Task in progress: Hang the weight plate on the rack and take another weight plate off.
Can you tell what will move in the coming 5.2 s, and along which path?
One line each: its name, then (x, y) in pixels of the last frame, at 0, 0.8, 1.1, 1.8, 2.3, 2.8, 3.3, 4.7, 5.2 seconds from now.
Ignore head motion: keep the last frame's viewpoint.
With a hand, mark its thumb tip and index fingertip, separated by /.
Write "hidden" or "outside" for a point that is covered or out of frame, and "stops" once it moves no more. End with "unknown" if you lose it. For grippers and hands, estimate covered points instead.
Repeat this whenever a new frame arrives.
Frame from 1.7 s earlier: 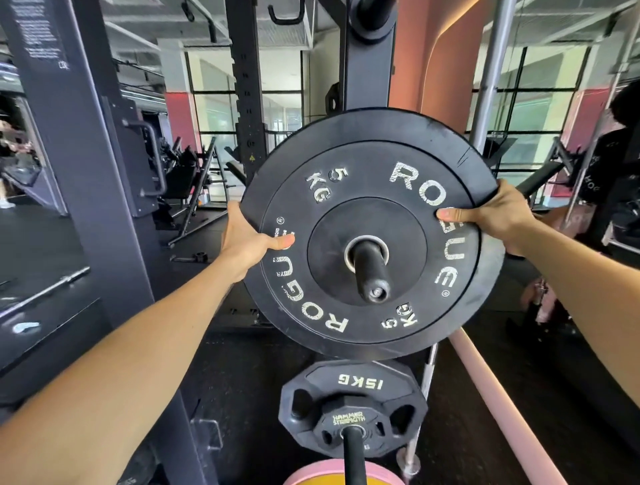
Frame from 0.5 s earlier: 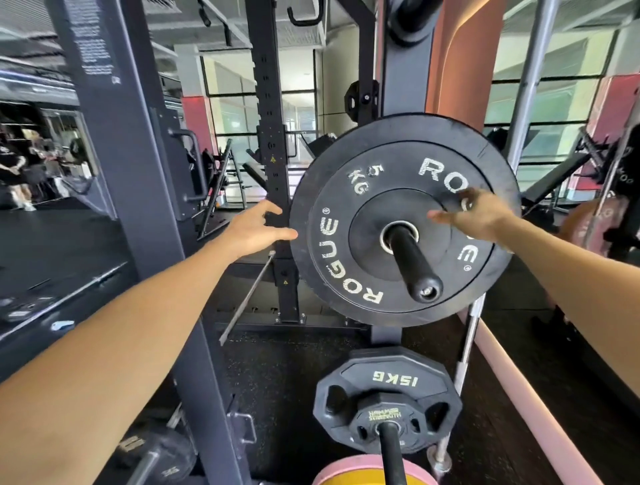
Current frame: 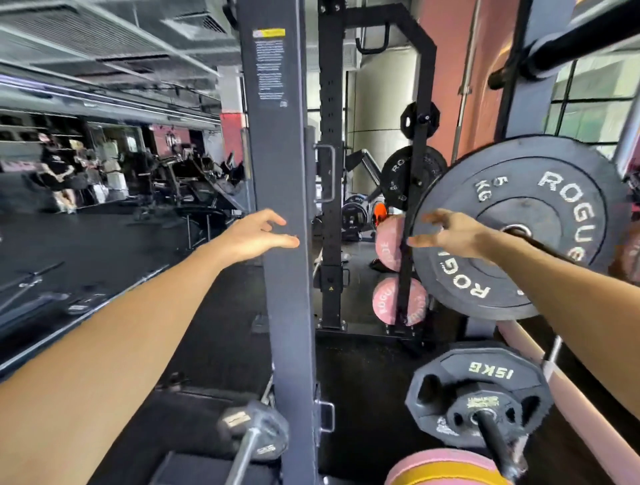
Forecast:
black Hammer Strength 5 kg plate: (254, 432) (254, 432) (254, 432) (254, 432) (259, 425) (260, 430) (242, 479) outside (166, 407)
left hand: (293, 241)/(282, 225) (171, 256)/(173, 236) (192, 261)/(195, 243) (211, 379)/(214, 360) (224, 436)/(226, 412) (224, 430)/(224, 415) (198, 477)/(202, 462) outside (79, 389)/(68, 391)
right hand: (402, 241)/(415, 220) (248, 255)/(274, 236) (255, 258)/(280, 241) (260, 386)/(284, 362) (271, 421)/(276, 406) (277, 433)/(279, 425) outside/(262, 473) outside (213, 397)/(225, 401)

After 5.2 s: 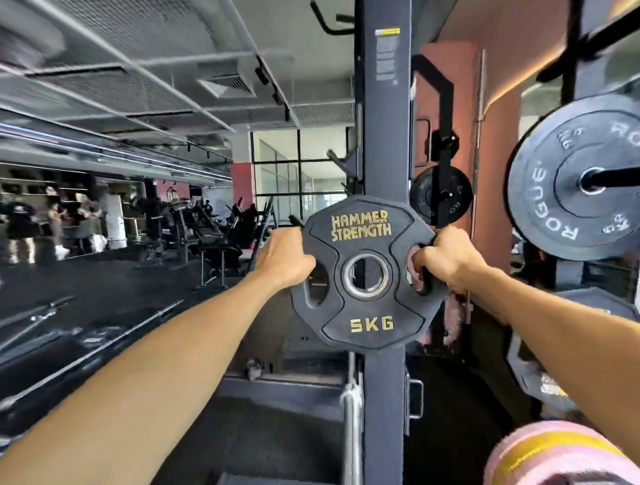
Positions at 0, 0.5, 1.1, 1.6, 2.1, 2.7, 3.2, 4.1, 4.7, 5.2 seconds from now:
black Hammer Strength 5 kg plate: (367, 276) (383, 74) (493, 51) outside outside outside (638, 12) (583, 46) (578, 51) (578, 51)
left hand: (297, 253)/(296, 249) (311, 73)/(310, 61) (406, 49)/(402, 40) (606, 57)/(607, 47) outside outside outside (558, 34)/(554, 22) (585, 74)/(546, 88) (556, 155)/(515, 149)
right hand: (420, 254)/(428, 258) (435, 72)/(452, 64) (556, 37)/(587, 21) outside outside outside outside (638, 33)/(636, 36) outside/(635, 81) outside

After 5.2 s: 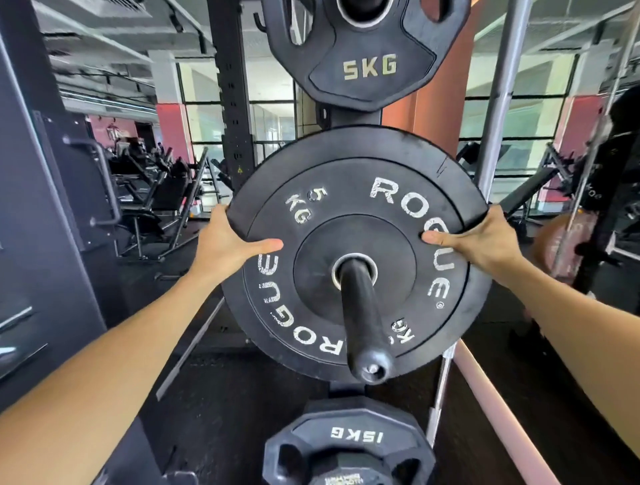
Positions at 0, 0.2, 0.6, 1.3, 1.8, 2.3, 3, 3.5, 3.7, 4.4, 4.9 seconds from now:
round black Rogue 5 kg plate: (355, 271) (355, 272) (355, 278) (372, 380) outside outside outside outside outside outside outside
left hand: (283, 243)/(240, 215) (282, 245)/(243, 217) (279, 251)/(239, 217) (241, 324)/(201, 261) (42, 372)/(28, 276) outside outside outside outside outside outside
right hand: (421, 235)/(460, 217) (419, 237)/(448, 218) (424, 238)/(463, 217) (508, 326)/(556, 269) (455, 420)/(507, 297) outside/(20, 309) outside outside outside outside outside

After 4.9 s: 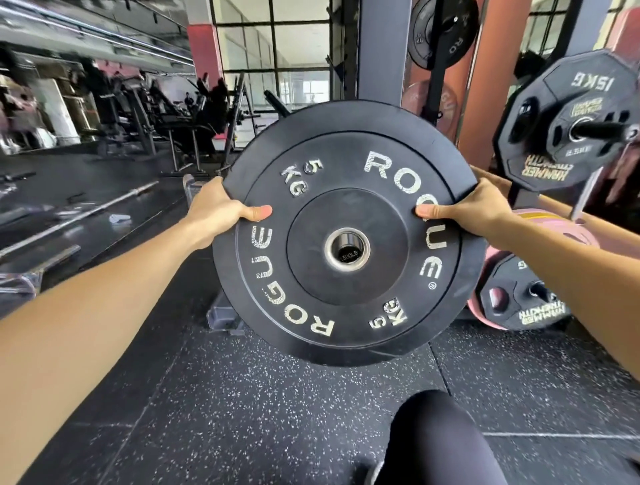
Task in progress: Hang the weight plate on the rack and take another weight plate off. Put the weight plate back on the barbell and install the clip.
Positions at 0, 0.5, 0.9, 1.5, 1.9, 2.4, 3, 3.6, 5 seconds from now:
round black Rogue 5 kg plate: (347, 249) (349, 256) (348, 257) (345, 226) (343, 205) (342, 192) stops
left hand: (274, 213)/(250, 191) (284, 223)/(260, 202) (285, 223)/(259, 201) (298, 197)/(267, 178) (304, 181)/(276, 168) (307, 172)/(281, 161) (307, 171)/(281, 166) (307, 173)/(290, 169) (555, 127)/(537, 120)
right hand: (414, 211)/(438, 189) (407, 220)/(439, 205) (408, 221)/(447, 200) (391, 195)/(424, 178) (382, 180)/(409, 162) (377, 172)/(401, 160) (374, 168)/(398, 156) (392, 158)/(416, 144) outside

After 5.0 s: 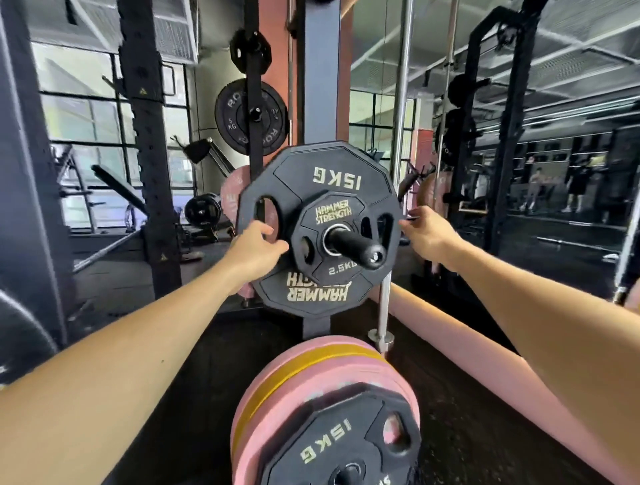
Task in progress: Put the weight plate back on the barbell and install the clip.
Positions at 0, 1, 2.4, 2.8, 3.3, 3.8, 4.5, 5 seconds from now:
small black Hammer Strength 2.5 kg plate: (337, 239) (345, 243) hidden hidden hidden hidden outside outside
left hand: (286, 243)/(271, 229) (311, 252)/(297, 242) unknown
right hand: (399, 220)/(410, 216) (376, 237)/(384, 237) unknown

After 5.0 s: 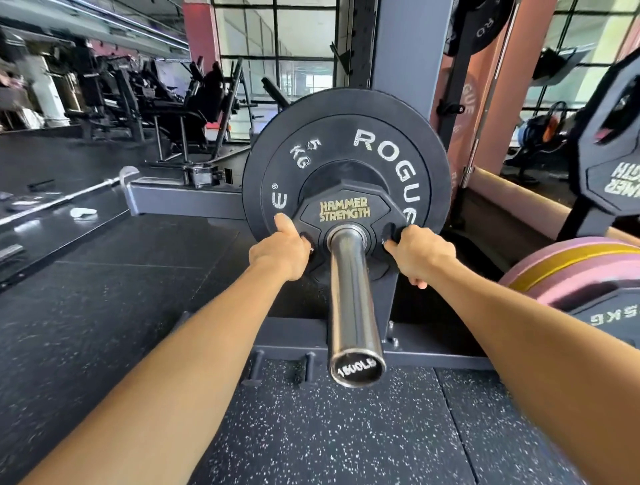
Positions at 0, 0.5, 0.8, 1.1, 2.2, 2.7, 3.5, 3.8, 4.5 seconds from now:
small black Hammer Strength 2.5 kg plate: (348, 238) (345, 213) (344, 208) (344, 207) (320, 209) stops
black barbell collar clip: (203, 175) (203, 175) (203, 175) (203, 175) (203, 175) (205, 172) (173, 173) (174, 152) (334, 263)
left hand: (297, 242)/(278, 224) (292, 230)/(291, 208) (297, 215)/(295, 204) (302, 211)/(292, 201) (156, 159)/(156, 152) (205, 179)/(201, 173) (159, 175)/(155, 171) (147, 145)/(154, 143) (303, 197)/(242, 200)
right hand: (387, 238)/(404, 259) (379, 216)/(391, 235) (377, 213)/(387, 231) (389, 221)/(388, 230) (209, 136)/(216, 128) (227, 174)/(224, 173) (204, 168)/(200, 162) (214, 148)/(212, 143) (397, 238)/(386, 280)

